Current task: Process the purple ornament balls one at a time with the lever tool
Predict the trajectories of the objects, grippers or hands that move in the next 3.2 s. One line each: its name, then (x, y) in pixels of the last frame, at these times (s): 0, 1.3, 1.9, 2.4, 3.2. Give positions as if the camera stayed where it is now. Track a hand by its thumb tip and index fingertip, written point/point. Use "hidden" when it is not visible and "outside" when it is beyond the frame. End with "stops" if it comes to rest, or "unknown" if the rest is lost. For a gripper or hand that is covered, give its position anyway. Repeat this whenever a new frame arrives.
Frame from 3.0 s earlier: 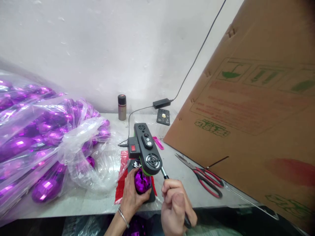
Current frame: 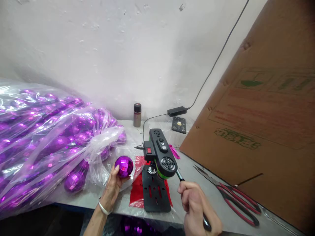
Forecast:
purple faceted ornament ball: (124, 167) (155, 186) stops
left hand: (120, 163)/(122, 160) (159, 195)/(150, 173) (161, 198)/(153, 176) stops
right hand: (190, 189)/(183, 209) (193, 184)/(186, 207) (192, 195)/(182, 212) (192, 199)/(179, 214) (196, 181)/(186, 206)

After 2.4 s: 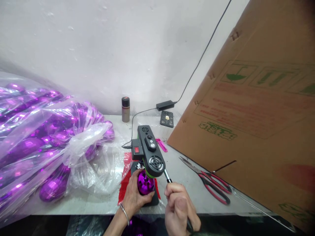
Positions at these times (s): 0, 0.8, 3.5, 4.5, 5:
clear plastic bag of purple balls: (49, 143) (49, 143) (13, 154) (14, 139) (16, 144)
left hand: (150, 193)/(142, 170) (151, 191)/(142, 169) (35, 185)/outside (66, 145)/(69, 145) (13, 167)/outside
right hand: (179, 196)/(167, 211) (183, 179)/(173, 204) unknown

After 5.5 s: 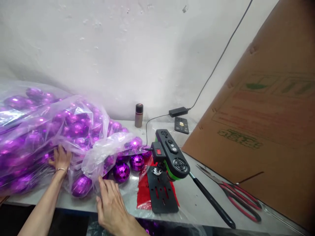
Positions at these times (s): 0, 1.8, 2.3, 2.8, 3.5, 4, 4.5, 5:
purple faceted ornament ball: (121, 172) (171, 227) (170, 205) (170, 188) (168, 186) (166, 186) stops
clear plastic bag of purple balls: (57, 139) (80, 142) stops
left hand: (72, 144)/(68, 142) outside/(154, 207) unknown

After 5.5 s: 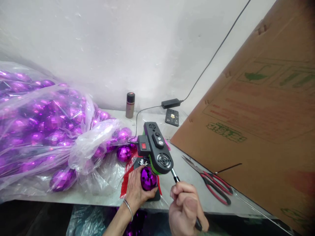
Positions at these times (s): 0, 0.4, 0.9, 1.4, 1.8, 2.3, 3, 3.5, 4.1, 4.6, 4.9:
purple faceted ornament ball: (124, 153) (124, 153) (124, 153) (127, 151) (129, 170) (142, 178) (146, 177) stops
left hand: (152, 186)/(144, 166) (152, 186)/(144, 165) (143, 224)/(139, 200) (126, 157)/(130, 146) (123, 162)/(131, 165) (145, 185)/(137, 165) (150, 182)/(144, 165) (152, 186)/(145, 167) stops
right hand: (190, 195)/(175, 208) (184, 198)/(170, 211) (188, 191)/(177, 209) (184, 190)/(175, 206) (190, 183)/(180, 204) (190, 181)/(181, 202) (188, 185)/(179, 203) (189, 193)/(176, 209) (192, 195)/(175, 210) (188, 194)/(174, 209) (188, 193)/(173, 206)

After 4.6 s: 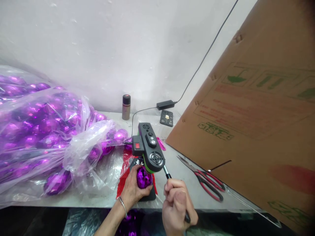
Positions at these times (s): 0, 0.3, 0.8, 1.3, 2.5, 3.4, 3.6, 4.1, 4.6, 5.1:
purple faceted ornament ball: hidden hidden hidden hidden (135, 174) (142, 179) stops
left hand: (148, 186)/(141, 166) (149, 185)/(142, 166) (149, 182)/(142, 164) (132, 205)/(131, 190) (141, 177)/(129, 165) (147, 188)/(138, 168) (147, 188)/(138, 169) (147, 188)/(139, 169) (147, 187)/(139, 168) (146, 184)/(138, 167)
right hand: (179, 190)/(166, 205) (179, 189)/(165, 202) (177, 188)/(163, 200) (176, 183)/(166, 200) (181, 175)/(172, 197) (177, 189)/(167, 205) (176, 191)/(166, 204) (176, 191)/(165, 204) (175, 191)/(164, 204) (174, 188)/(162, 200)

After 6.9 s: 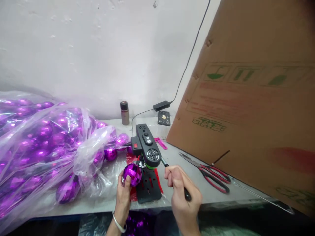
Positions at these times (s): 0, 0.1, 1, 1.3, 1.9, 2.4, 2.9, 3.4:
purple faceted ornament ball: (132, 175) (134, 176) (143, 182) (135, 175) (149, 183) (147, 180) stops
left hand: (128, 172)/(127, 169) (135, 178)/(127, 171) (147, 188)/(138, 171) (131, 172)/(131, 169) (151, 189)/(141, 173) (152, 187)/(141, 171) stops
right hand: (175, 169)/(169, 190) (175, 170)/(168, 191) (174, 177)/(169, 194) (175, 177)/(169, 194) (174, 173)/(166, 188) (174, 176)/(169, 195) (176, 181)/(169, 198) (176, 182)/(169, 199)

